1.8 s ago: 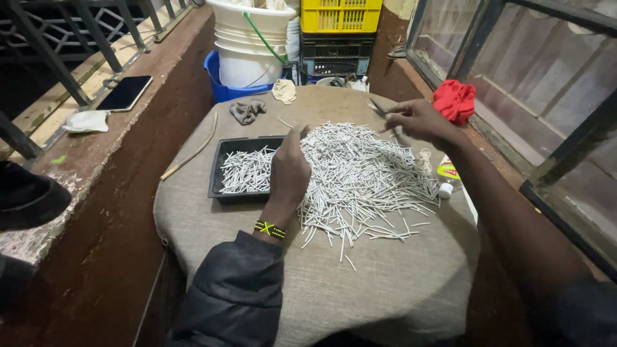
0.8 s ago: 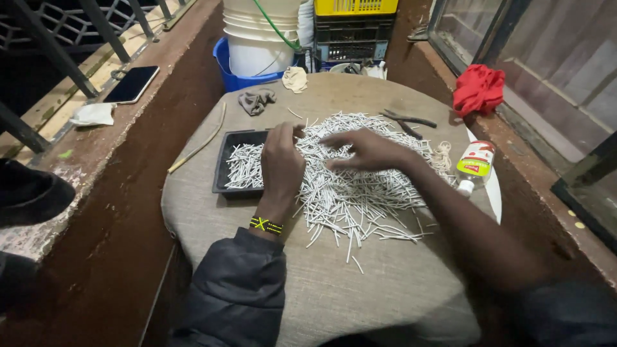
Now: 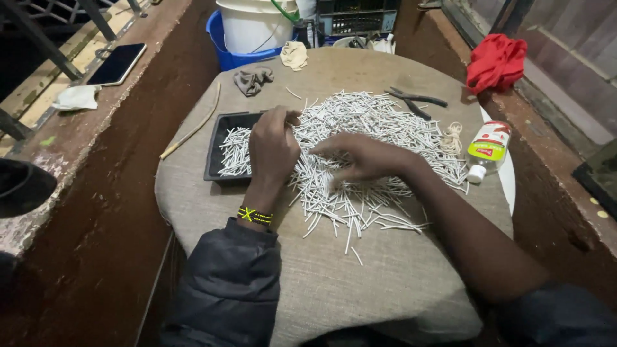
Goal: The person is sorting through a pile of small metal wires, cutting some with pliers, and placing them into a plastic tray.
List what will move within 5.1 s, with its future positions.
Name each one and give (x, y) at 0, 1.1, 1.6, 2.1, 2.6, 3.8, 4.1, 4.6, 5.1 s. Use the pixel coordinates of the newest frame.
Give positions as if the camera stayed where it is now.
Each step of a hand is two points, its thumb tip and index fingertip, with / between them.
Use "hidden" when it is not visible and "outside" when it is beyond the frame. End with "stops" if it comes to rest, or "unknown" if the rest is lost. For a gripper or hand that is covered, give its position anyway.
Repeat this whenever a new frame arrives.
left hand: (283, 124)/(299, 116) (320, 132)/(325, 132) (259, 142)/(263, 141) (305, 141)/(319, 137) (343, 144)/(338, 125) (265, 141)/(266, 149) (259, 120)/(268, 129) (327, 148)/(327, 138) (332, 147)/(331, 139)
right hand: (329, 191)/(309, 156) (334, 134)/(327, 104) (332, 153)/(325, 144) (332, 199)/(320, 172) (346, 131)/(338, 122) (340, 139)/(332, 126) (339, 140)/(331, 127) (337, 150)/(328, 108) (336, 151)/(332, 86)

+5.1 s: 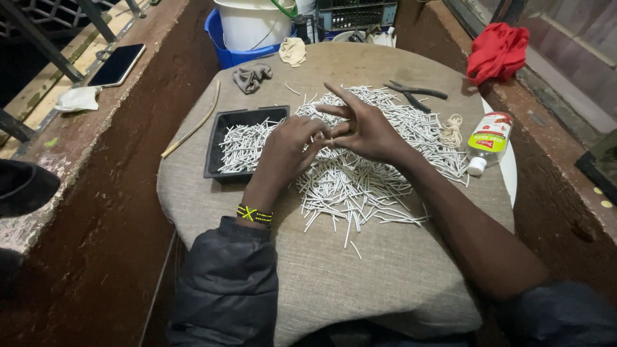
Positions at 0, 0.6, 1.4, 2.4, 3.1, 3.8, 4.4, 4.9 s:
long white wire piece: hidden hidden (341, 160) (271, 96) (289, 115) (334, 94) hidden hidden
left hand: (329, 143)/(328, 135) (301, 120)/(295, 116) (322, 133)/(319, 130) (268, 101)/(280, 96) (275, 100)/(282, 100) (329, 132)/(335, 128) (284, 108)/(283, 112) (320, 121)/(316, 116)
right hand: (333, 146)/(327, 82) (326, 129)/(322, 96) (338, 153)/(336, 147) (337, 122)/(328, 108) (321, 146)/(311, 141) (337, 107)/(328, 102) (324, 132)/(321, 125) (361, 101)/(364, 91)

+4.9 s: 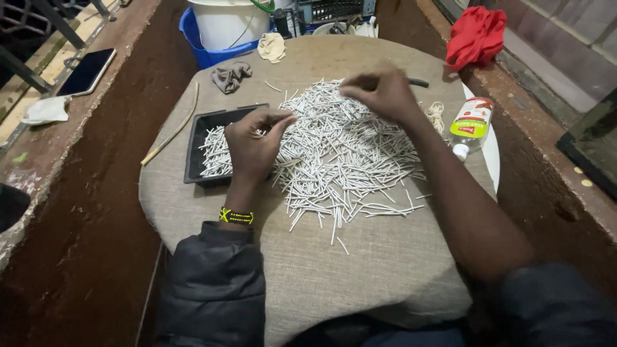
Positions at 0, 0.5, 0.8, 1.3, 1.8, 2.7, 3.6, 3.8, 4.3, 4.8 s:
black-handled pliers: (401, 82) (392, 82) (378, 58) (304, 92) (300, 91) (287, 111) (288, 121) (294, 114) (303, 114) (301, 115)
left hand: (296, 118)/(291, 113) (300, 123)/(294, 118) (294, 119)/(285, 114) (259, 97)/(249, 101) (266, 102)/(259, 110) (260, 103)/(251, 111) (282, 111)/(278, 118) (285, 112)/(281, 118) (291, 113)/(291, 124) (292, 116)/(296, 128)
right hand: (339, 95)/(341, 84) (389, 91)/(408, 84) (396, 48)/(395, 60) (337, 76)/(335, 87) (330, 80)/(332, 88) (313, 100)/(304, 123) (297, 124)/(315, 138) (300, 138)/(302, 143) (302, 123)/(317, 139) (307, 129)/(316, 140)

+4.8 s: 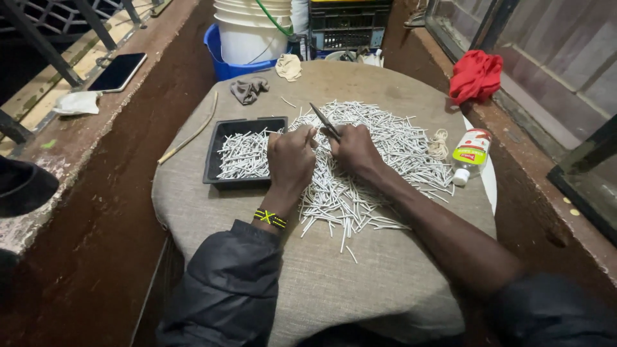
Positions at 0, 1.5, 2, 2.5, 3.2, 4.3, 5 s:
black-handled pliers: (330, 126) (330, 121) (334, 124) (348, 115) (340, 116) (356, 125) (399, 113)
right hand: (324, 142)/(331, 153) (329, 134)/(338, 137) (333, 144)/(338, 149) (354, 129)/(357, 133) (326, 122)/(333, 144) (364, 137)/(360, 135) (409, 114)/(406, 113)

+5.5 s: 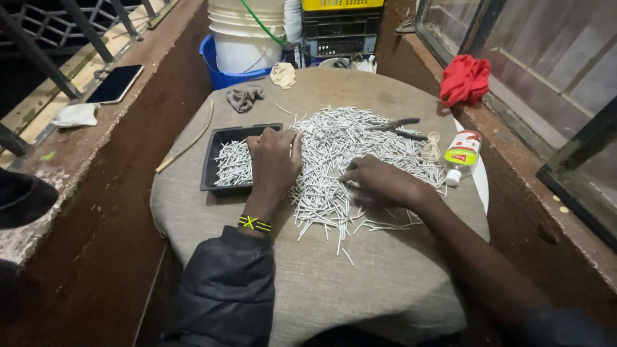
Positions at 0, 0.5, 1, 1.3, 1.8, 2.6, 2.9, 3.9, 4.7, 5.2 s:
left hand: (303, 135)/(298, 143) (302, 134)/(305, 136) (321, 148)/(323, 138) (273, 124)/(270, 127) (328, 153)/(323, 128) (276, 136)/(283, 135) (260, 139)/(254, 136) (246, 137)/(242, 135) (224, 63)/(226, 64) (336, 149)/(337, 144)
right hand: (354, 206)/(345, 185) (328, 136)/(320, 129) (327, 150)/(320, 135) (331, 153)/(325, 142) (330, 152)/(324, 140) (326, 133)/(320, 124) (319, 141)/(315, 130) (347, 192)/(340, 171) outside/(315, 344) (343, 185)/(339, 177)

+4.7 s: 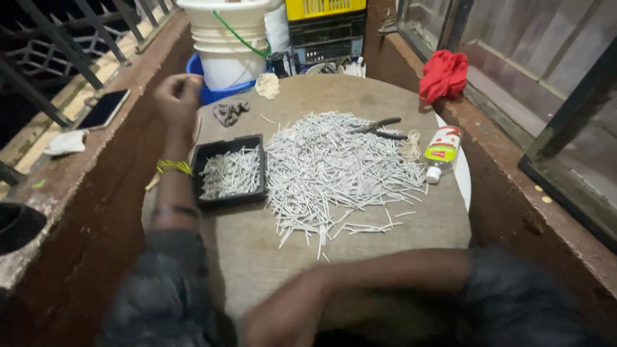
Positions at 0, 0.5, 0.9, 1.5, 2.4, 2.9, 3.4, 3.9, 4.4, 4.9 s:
left hand: (197, 82)/(199, 82) (310, 154)/(311, 149) (303, 148)/(301, 148) (242, 169)/(249, 149) (292, 136)/(285, 121) (225, 128)/(221, 126) (277, 152)/(285, 142) (275, 139)/(278, 130) (256, 143)/(251, 139) (291, 160)/(292, 139)
right hand: outside/(283, 342) (322, 188)/(318, 180) (286, 138)/(287, 127) (331, 182)/(331, 164) (295, 148)/(291, 134) (296, 155)/(291, 146) (288, 146)/(280, 138) (284, 140)/(274, 126) (279, 205)/(276, 182) (290, 169)/(286, 165)

